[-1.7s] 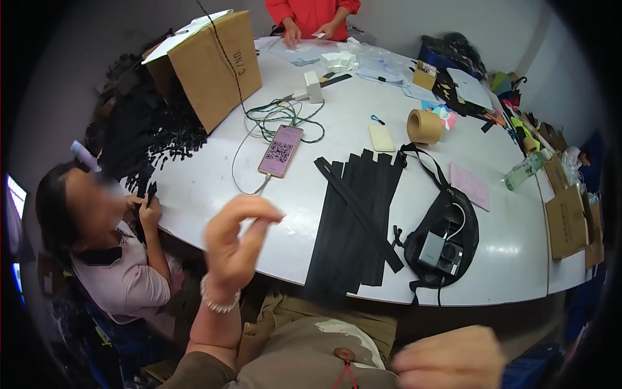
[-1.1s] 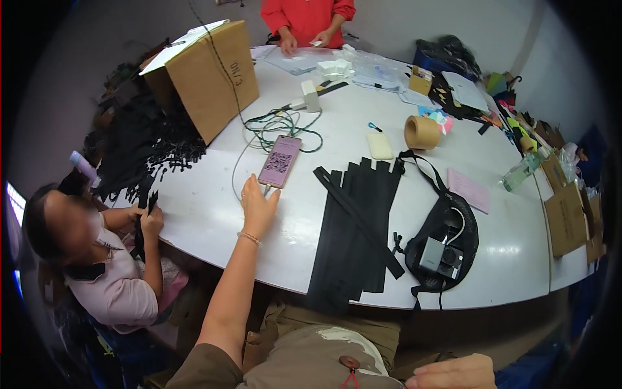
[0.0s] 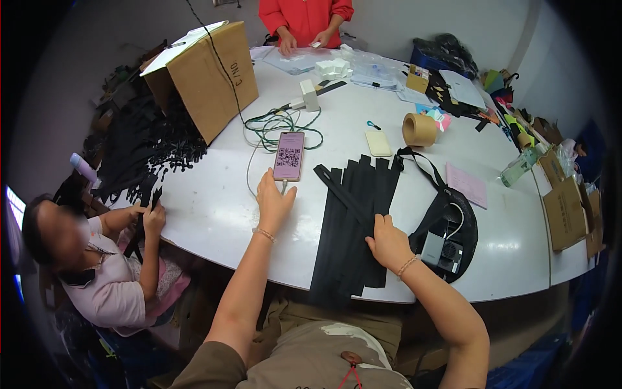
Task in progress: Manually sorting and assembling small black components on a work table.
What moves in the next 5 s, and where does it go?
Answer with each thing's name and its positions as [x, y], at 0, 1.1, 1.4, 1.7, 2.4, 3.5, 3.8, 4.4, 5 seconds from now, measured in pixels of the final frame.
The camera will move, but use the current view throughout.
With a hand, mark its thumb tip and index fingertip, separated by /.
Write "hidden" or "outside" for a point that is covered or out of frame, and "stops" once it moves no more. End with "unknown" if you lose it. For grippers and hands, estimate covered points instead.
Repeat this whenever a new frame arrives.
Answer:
black zipper strip: [357, 214] [335, 245] [350, 274] [355, 286] [357, 292] [352, 307] [356, 307] stops
left hand: [294, 189]/[271, 169] [343, 240]/[347, 216] [359, 253]/[369, 244] [367, 265]/[376, 259] [373, 275]/[373, 269] [373, 282]/[379, 279] [369, 276]/[376, 275] [367, 274]/[373, 276] [369, 287]/[372, 282]
right hand: [372, 241]/[380, 223] [461, 333]/[462, 334] [383, 348]/[384, 345] [400, 284]/[395, 280] [385, 279]/[387, 274] [373, 291]/[376, 291] [373, 286]/[376, 287] [373, 286]/[375, 290] [378, 291]/[379, 284]

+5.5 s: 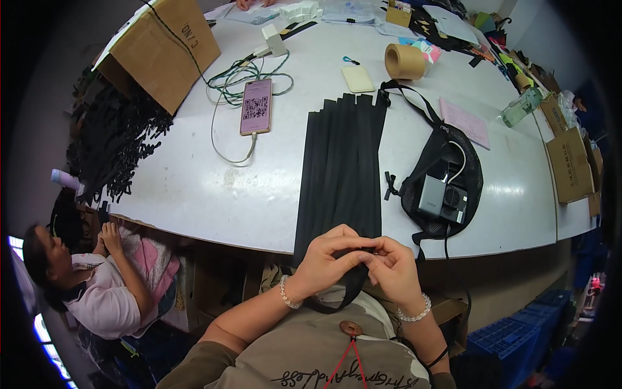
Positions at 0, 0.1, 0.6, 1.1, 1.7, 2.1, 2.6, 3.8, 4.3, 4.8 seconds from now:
black zipper strip: [354, 283] [354, 284] [347, 278] [352, 258] [352, 254] [357, 262] [358, 264] [349, 260] [352, 267] [354, 271]
left hand: [364, 253]/[372, 241] [367, 252]/[375, 241] [363, 242]/[371, 238] [354, 228]/[363, 228] [352, 232]/[355, 223] [357, 252]/[359, 246] [357, 253]/[362, 250] [353, 235]/[360, 229] [354, 240]/[363, 234] [357, 245]/[365, 243]
right hand: [368, 256]/[365, 251] [370, 254]/[366, 253] [362, 248]/[362, 253] [362, 241]/[361, 249] [374, 240]/[373, 233] [368, 255]/[369, 242] [367, 256]/[370, 247] [378, 249]/[372, 246] [374, 249]/[372, 257] [372, 253]/[372, 261]

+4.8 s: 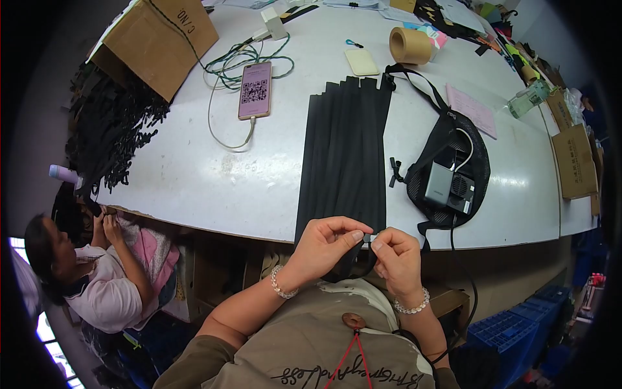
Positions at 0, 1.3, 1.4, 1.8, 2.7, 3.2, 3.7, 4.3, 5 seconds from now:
left hand: [361, 235]/[369, 232] [364, 252]/[369, 231] [364, 253]/[367, 230] [365, 252]/[365, 226] [364, 249]/[363, 229] [365, 244]/[370, 227] [363, 242]/[371, 231] [361, 246]/[370, 237] [359, 250]/[366, 236]
right hand: [376, 243]/[376, 251] [377, 249]/[376, 247] [376, 251]/[376, 242] [376, 249]/[374, 240] [373, 252]/[375, 239] [378, 244]/[379, 233] [376, 247]/[376, 255] [374, 250]/[381, 258] [371, 245]/[374, 252]

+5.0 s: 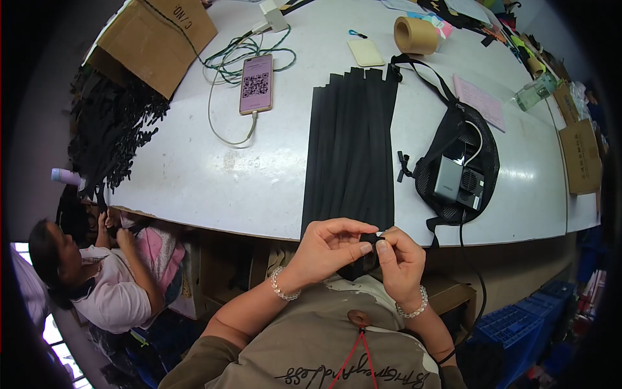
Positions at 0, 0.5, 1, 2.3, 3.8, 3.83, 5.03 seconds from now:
right hand: [379, 244]/[382, 250] [376, 249]/[379, 235] [378, 246]/[381, 236] [383, 243]/[382, 255] [382, 243]/[379, 233] stops

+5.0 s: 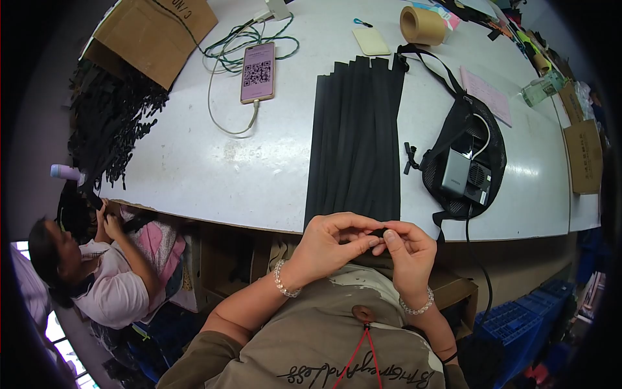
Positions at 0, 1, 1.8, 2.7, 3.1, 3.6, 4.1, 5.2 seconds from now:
black zipper strip: [372, 253] [357, 249] [361, 262] [362, 259] [364, 260] [369, 264] [371, 267] [374, 268]
left hand: [372, 241]/[378, 229] [357, 213]/[368, 204] [365, 228]/[375, 223] [365, 233]/[375, 226] [366, 235]/[376, 228] [372, 253]/[381, 237] [377, 254]/[384, 240] [379, 255]/[385, 232]
right hand: [389, 233]/[384, 226] [387, 238]/[380, 243] [384, 240]/[384, 253] [378, 240]/[381, 252] [380, 241]/[380, 250] [385, 247]/[383, 253] [389, 253]/[386, 257] [393, 253]/[389, 255]

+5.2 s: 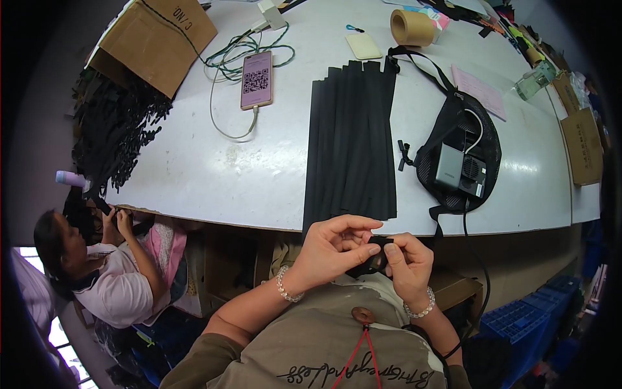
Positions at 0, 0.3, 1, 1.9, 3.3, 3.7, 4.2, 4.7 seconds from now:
black zipper strip: [371, 262] [375, 266] [384, 268] [385, 271] [385, 266] [380, 260] stops
left hand: [375, 248]/[380, 225] [376, 253]/[376, 242] [372, 270]/[378, 267] [375, 276]/[380, 271] [373, 269]/[378, 265] [377, 257]/[386, 244] [374, 248]/[383, 240] [375, 254]/[383, 245]
right hand: [389, 246]/[385, 249] [390, 253]/[388, 254] [391, 270]/[391, 265] [393, 275]/[394, 271] [385, 271]/[387, 262] [389, 256]/[391, 247] [390, 251]/[390, 255] [388, 252]/[386, 256]

